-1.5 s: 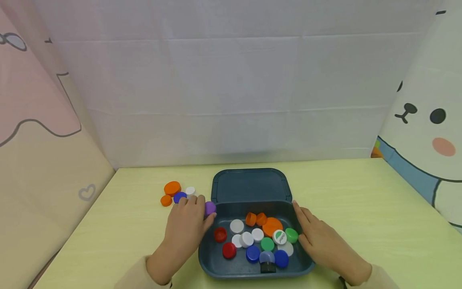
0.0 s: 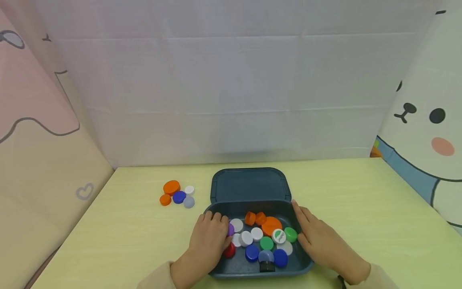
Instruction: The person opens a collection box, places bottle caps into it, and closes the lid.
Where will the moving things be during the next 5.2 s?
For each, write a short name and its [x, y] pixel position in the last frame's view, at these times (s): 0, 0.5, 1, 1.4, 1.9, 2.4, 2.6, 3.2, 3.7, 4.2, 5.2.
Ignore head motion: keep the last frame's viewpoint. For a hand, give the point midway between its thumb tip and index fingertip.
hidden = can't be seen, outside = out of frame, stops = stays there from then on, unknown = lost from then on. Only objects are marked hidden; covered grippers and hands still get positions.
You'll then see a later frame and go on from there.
small orange bottle cap: [165, 200] [165, 200] [165, 200] [165, 200] [165, 200] [165, 200] [167, 199] [168, 199] [168, 199] [169, 199] [199, 204]
left hand: [227, 234] [227, 232] [219, 217] [200, 206] [180, 203] [166, 205] [164, 205] [163, 204] [163, 205] [166, 205] [196, 209]

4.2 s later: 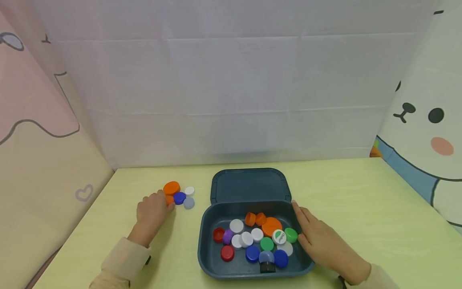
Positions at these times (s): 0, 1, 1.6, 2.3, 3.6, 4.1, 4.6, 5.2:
small orange bottle cap: [169, 200] [199, 206] [224, 225] [236, 244] [236, 248] stops
left hand: [166, 206] [196, 210] [222, 229] [235, 248] [232, 243] [213, 214] [192, 202] [182, 205]

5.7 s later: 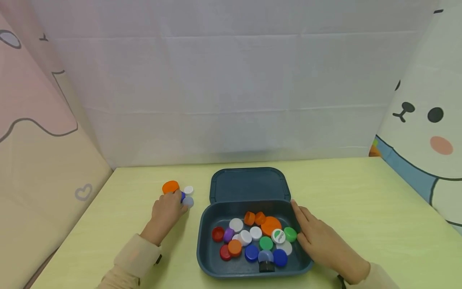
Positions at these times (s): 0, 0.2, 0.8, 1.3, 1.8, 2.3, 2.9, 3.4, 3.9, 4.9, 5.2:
translucent pale blue bottle cap: [188, 201] [188, 201] [190, 202] [189, 201] [197, 198] [215, 211] [233, 245] [230, 255] [243, 268] stops
left hand: [182, 204] [184, 204] [187, 204] [186, 203] [193, 202] [213, 214] [232, 246] [228, 256] [229, 251] [187, 206] [177, 204]

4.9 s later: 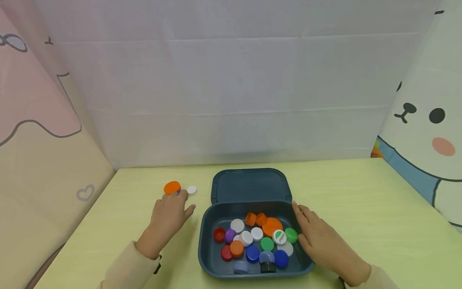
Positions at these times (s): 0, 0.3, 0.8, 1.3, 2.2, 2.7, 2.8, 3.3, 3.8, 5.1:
dark blue bottle cap: [183, 196] [183, 196] [183, 196] [184, 195] [183, 197] [185, 196] [188, 196] [200, 198] [216, 214] [223, 251]
left hand: [188, 206] [179, 205] [177, 204] [179, 201] [181, 200] [182, 200] [184, 199] [196, 203] [213, 218] [221, 248]

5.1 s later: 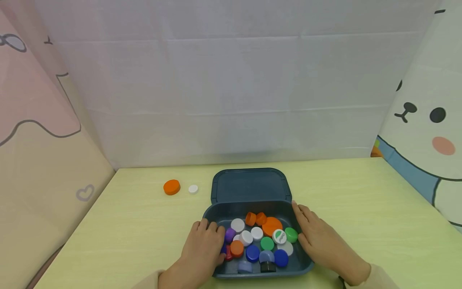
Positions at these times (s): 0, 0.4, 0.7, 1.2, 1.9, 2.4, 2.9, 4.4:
left hand: [221, 248] [225, 242] [223, 235] [211, 208] [197, 198] [193, 191] stops

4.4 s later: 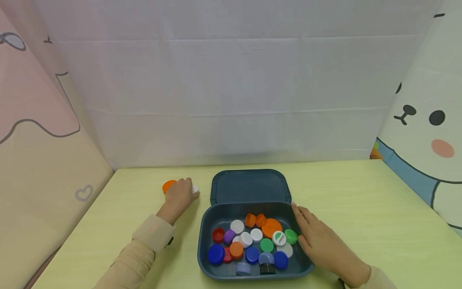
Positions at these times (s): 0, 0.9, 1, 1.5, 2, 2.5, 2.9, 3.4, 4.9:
small white bottle cap: [195, 189] [215, 196] [222, 203] [235, 226] [236, 229] [231, 229] stops
left hand: [193, 192] [213, 199] [220, 206] [235, 228] [236, 231] [232, 220] [215, 204] [190, 191] [170, 192]

